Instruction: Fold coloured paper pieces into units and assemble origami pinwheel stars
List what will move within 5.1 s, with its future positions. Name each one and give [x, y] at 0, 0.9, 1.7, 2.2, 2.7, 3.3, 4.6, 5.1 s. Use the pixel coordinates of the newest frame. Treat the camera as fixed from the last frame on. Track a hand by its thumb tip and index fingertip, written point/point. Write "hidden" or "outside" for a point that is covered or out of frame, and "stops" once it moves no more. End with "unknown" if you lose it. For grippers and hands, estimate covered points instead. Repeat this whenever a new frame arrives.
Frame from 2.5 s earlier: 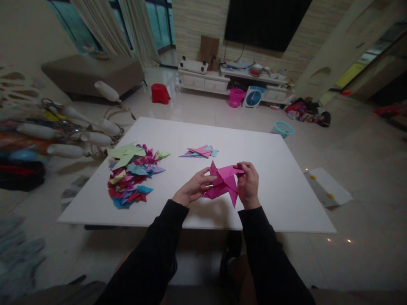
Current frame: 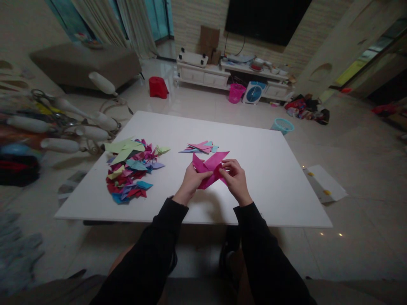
right hand: [220, 168]/[221, 169] [217, 172]/[226, 166] [215, 175]/[220, 166] stops

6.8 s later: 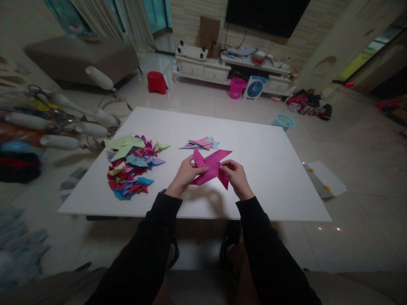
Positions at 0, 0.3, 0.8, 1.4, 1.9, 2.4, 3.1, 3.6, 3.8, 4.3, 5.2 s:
magenta paper pinwheel: [212, 166] [211, 166] [211, 167] [208, 167] [203, 168] [204, 171] [255, 155] [254, 150] [252, 150] [255, 151] [255, 151]
light green paper pinwheel: [125, 145] [125, 145] [125, 145] [125, 145] [125, 145] [125, 145] [125, 145] [125, 145] [125, 145] [125, 145] [182, 121]
left hand: [211, 169]/[203, 160] [210, 165]/[204, 159] [210, 171]/[203, 158] [207, 168]/[198, 159] [206, 168]/[197, 160] [207, 168]/[197, 163] [201, 159]/[197, 159] [204, 161]/[200, 159] [204, 163]/[201, 160] [174, 151]/[174, 149] [160, 152]/[169, 159]
right hand: [220, 167]/[221, 167] [220, 167]/[221, 166] [217, 168]/[221, 166] [224, 167]/[222, 164] [213, 176]/[206, 172] [210, 171]/[206, 171] [254, 157]/[256, 156] [252, 154]/[251, 151] [249, 155]/[248, 155] [172, 143]/[166, 140] [183, 148]/[178, 132]

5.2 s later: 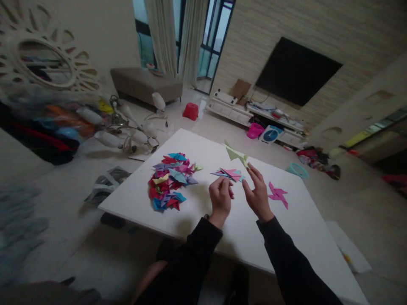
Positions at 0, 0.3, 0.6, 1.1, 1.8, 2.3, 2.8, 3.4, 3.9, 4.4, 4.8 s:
light green paper pinwheel: [237, 156] [247, 186] [243, 189] [251, 198] [252, 206] [255, 207] [254, 208] [253, 209] [252, 228] [250, 223] [250, 222]
left hand: [229, 180]/[234, 187] [244, 193]/[250, 190] [252, 192]/[250, 189] [264, 202]/[258, 196] [265, 210]/[259, 199] [266, 213]/[260, 202] [270, 215]/[263, 202] [266, 215]/[260, 203] [263, 232]/[262, 224] [263, 228]/[261, 218] [264, 226]/[260, 215]
right hand: [243, 180]/[242, 167] [259, 215]/[259, 197] [261, 217]/[256, 199] [277, 206]/[277, 201] [277, 202]/[270, 205] [282, 205]/[279, 205] [278, 204]/[275, 205] [281, 206]/[273, 202] [266, 213]/[259, 205] [270, 216]/[266, 214] [268, 218]/[265, 217]

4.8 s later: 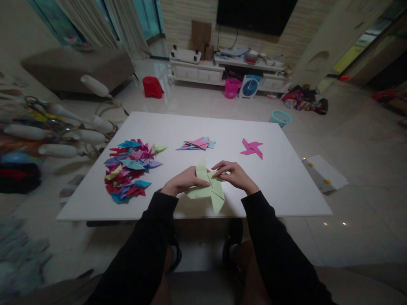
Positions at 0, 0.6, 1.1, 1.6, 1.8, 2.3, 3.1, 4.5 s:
right hand: [219, 176]/[213, 177] [217, 177]/[212, 179] [214, 175]/[214, 175] [215, 173]/[215, 176] [215, 172]/[215, 175] [217, 171]/[218, 174] [217, 169]/[221, 174] [214, 174]/[214, 177]

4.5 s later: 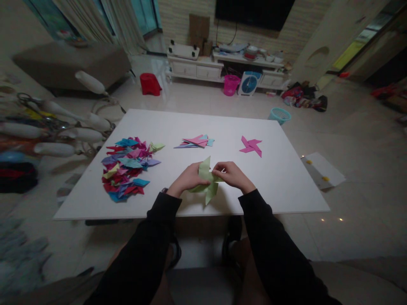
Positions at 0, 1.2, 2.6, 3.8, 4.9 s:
light green paper pinwheel: [208, 180] [206, 163] [207, 170] [207, 173] [211, 164]
left hand: [209, 183]/[212, 172] [208, 165]/[205, 158] [200, 161]/[198, 153] [201, 165]/[202, 166] [205, 165]/[202, 161]
right hand: [213, 172]/[213, 175] [216, 161]/[216, 166] [209, 172]/[208, 173] [208, 176]/[209, 178] [213, 164]/[216, 169]

